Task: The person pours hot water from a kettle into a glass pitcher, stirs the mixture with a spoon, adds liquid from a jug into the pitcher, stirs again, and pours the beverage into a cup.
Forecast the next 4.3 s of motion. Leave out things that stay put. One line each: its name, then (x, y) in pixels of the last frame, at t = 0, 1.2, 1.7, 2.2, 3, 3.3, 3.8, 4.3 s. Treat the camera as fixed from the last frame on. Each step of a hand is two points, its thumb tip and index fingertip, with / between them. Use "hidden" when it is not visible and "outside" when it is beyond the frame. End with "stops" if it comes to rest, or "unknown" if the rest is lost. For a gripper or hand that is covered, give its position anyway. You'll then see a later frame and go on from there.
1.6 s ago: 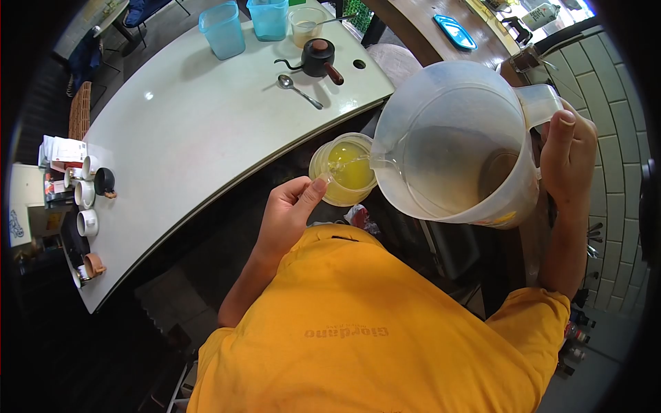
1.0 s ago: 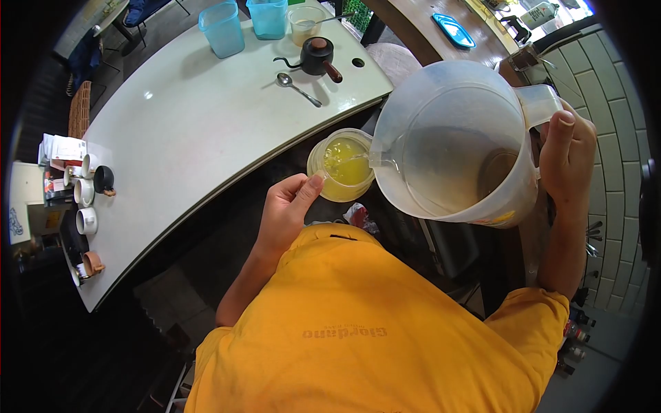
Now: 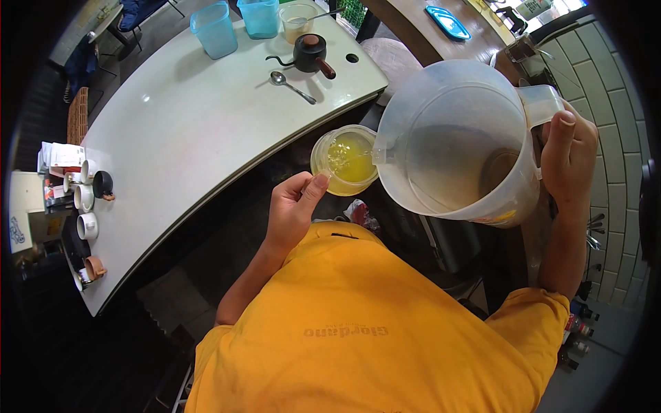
translucent plastic jug with flower print: (462, 142) (463, 130) (466, 130) (467, 138) (461, 138) (458, 137) (453, 137) (447, 137)
small glass pitcher: (346, 160) (349, 147) (352, 147) (353, 153) (348, 156) (346, 155) (342, 155) (339, 156)
left hand: (323, 176)/(317, 201) (327, 162)/(325, 186) (329, 163)/(329, 185) (331, 168)/(330, 193) (325, 174)/(327, 195) (323, 173)/(324, 195) (319, 171)/(320, 193) (316, 172)/(320, 194)
right hand: (554, 102)/(541, 114) (553, 89)/(540, 108) (553, 89)/(544, 110) (556, 98)/(545, 118) (548, 96)/(535, 110) (545, 92)/(535, 111) (540, 89)/(533, 111) (536, 87)/(532, 112)

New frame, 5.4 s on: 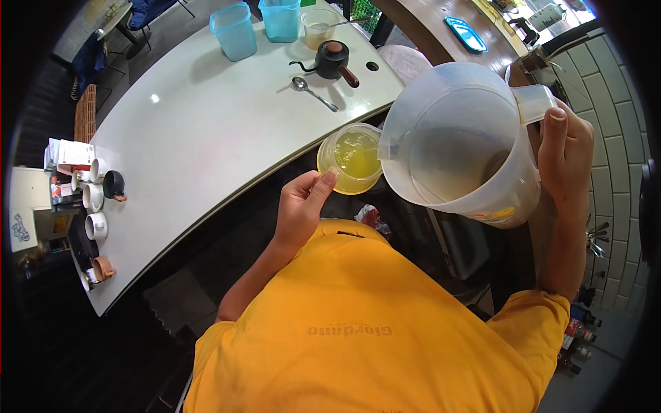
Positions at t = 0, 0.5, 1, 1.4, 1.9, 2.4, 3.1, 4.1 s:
translucent plastic jug with flower print: (463, 144) (459, 139) (461, 137) (512, 129) (559, 165) (572, 182) stops
small glass pitcher: (352, 159) (346, 154) (351, 156) (361, 143) (405, 152) (439, 162) (377, 145) (217, 116)
metal spoon: (313, 94) (313, 94) (313, 94) (313, 94) (313, 94) (313, 94) (313, 94) (299, 87)
left hand: (331, 174)/(332, 196) (324, 170)/(324, 193) (328, 170)/(327, 195) (327, 157)/(333, 178) (370, 161)/(366, 187) (406, 165)/(396, 194) (340, 158)/(340, 184) (205, 133)/(207, 150)
right hand: (546, 98)/(534, 111) (542, 89)/(532, 106) (561, 99)/(542, 118) (613, 163)/(582, 134) (621, 224)/(599, 211) (613, 240)/(596, 230) (520, 176)/(523, 176) (314, 97)/(322, 96)

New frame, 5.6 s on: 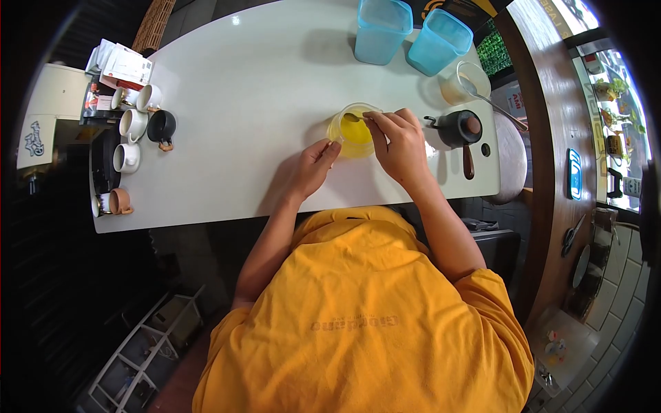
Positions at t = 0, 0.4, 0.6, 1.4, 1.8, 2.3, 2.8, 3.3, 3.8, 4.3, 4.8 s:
metal spoon: (362, 120) (364, 134) (357, 116) (352, 138) (345, 134) (347, 136) (357, 140) (362, 142) (367, 137) (373, 132) (381, 126)
left hand: (336, 143)/(334, 161) (319, 143)/(326, 150) (307, 143)/(315, 149) (304, 146)/(313, 156) (306, 144)/(318, 156) (307, 144)/(318, 155) (310, 151)/(320, 160) (310, 153)/(320, 161) (309, 150)/(318, 159) (308, 148)/(316, 156) (305, 145)/(314, 156)
right hand: (373, 123)/(371, 116) (369, 127)/(367, 122) (366, 123)/(364, 118) (361, 134)/(358, 126) (358, 136)/(356, 130) (361, 137)/(359, 131) (365, 138)/(361, 132) (367, 134)/(364, 129) (367, 131)/(364, 125) (366, 132)/(362, 126) (403, 166)/(398, 154)

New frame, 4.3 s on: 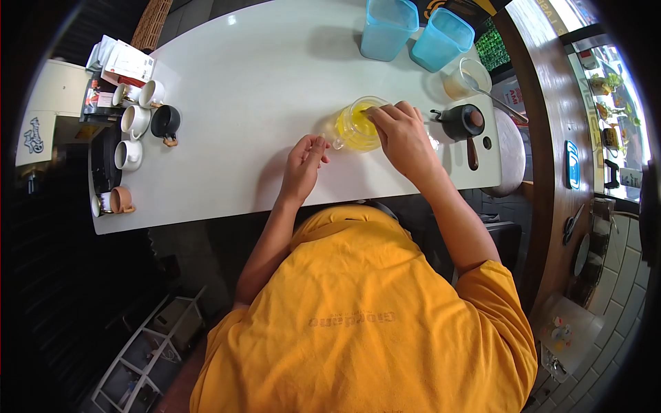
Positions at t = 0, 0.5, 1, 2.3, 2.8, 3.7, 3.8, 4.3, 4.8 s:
small glass pitcher: (364, 125) (364, 125) (364, 125) (364, 125) (364, 125) (391, 125) (391, 125) (352, 105) (302, 106)
metal spoon: (388, 123) (397, 116) (410, 151) (436, 149) stops
left hand: (321, 139)/(328, 147) (318, 137)/(326, 148) (330, 141)/(332, 146) (390, 169)/(377, 155) (352, 179)/(345, 161) (234, 163)/(236, 153) (228, 160)/(231, 150) (226, 161)/(229, 153) (218, 181)/(220, 176)
right hand: (378, 123)/(374, 118) (417, 154)/(414, 141) (442, 175)/(441, 163) (446, 169)/(450, 166) (401, 163)/(415, 165) (418, 125)/(410, 115) (417, 121)/(407, 109) (374, 96)/(374, 80) (310, 89)/(307, 75)

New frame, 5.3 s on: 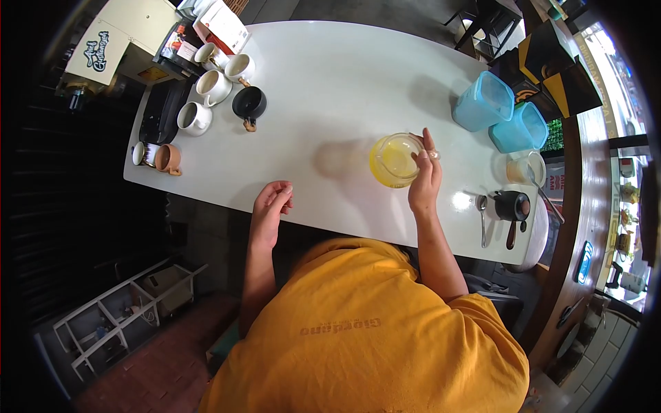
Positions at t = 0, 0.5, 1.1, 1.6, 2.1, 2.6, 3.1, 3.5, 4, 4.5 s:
small glass pitcher: (398, 160) (390, 152) (385, 147) (405, 144) (422, 145) (425, 140) (451, 130) (439, 127) (416, 126) (410, 126)
black cup with wooden handle: (249, 103) (249, 103) (249, 103) (250, 103) (252, 107) (288, 131) (347, 156) (363, 165) stops
left hand: (288, 189)/(290, 186) (283, 181)/(286, 180) (254, 133)/(251, 130) (244, 114)/(258, 124) (244, 126)/(255, 135) (269, 152)/(282, 165) (312, 170)/(315, 193) (325, 178)/(326, 202) stops
right hand: (423, 151)/(423, 132) (423, 145)/(410, 131) (415, 138)/(406, 124) (439, 143)/(431, 124) (453, 142)/(447, 124) (455, 135)/(445, 119) (474, 118)/(467, 87) (461, 114)/(447, 68) (429, 117)/(416, 77) (418, 122)/(412, 87)

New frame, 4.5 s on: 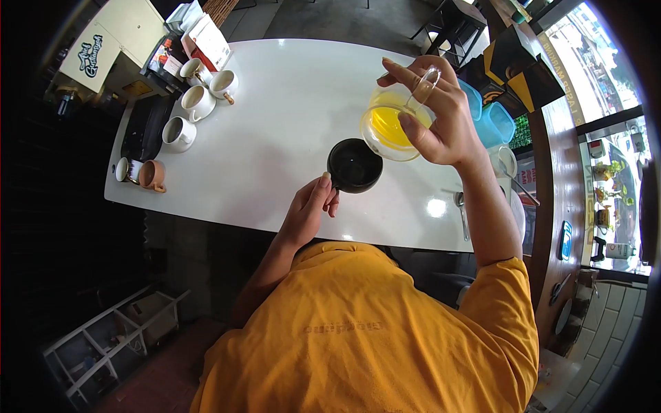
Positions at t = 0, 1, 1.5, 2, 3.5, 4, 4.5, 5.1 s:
small glass pitcher: (398, 124) (391, 127) (394, 130) (396, 131) (396, 135) (392, 134) (388, 134) (398, 130)
black cup with wooden handle: (354, 165) (355, 163) (361, 166) (364, 167) (364, 171) (361, 171) (358, 173) (367, 171)
left hand: (323, 175)/(325, 201) (326, 173)/(327, 199) (334, 177)/(332, 202) (340, 180)/(337, 203) (342, 187)/(345, 206) (337, 187)/(343, 207) (333, 187)/(339, 207) (339, 185)/(346, 205)
right hand: (406, 117)/(399, 91) (396, 125)/(395, 97) (399, 129)/(397, 100) (403, 130)/(398, 98) (401, 136)/(399, 104) (396, 139)/(394, 105) (392, 137)/(393, 105) (403, 134)/(402, 102)

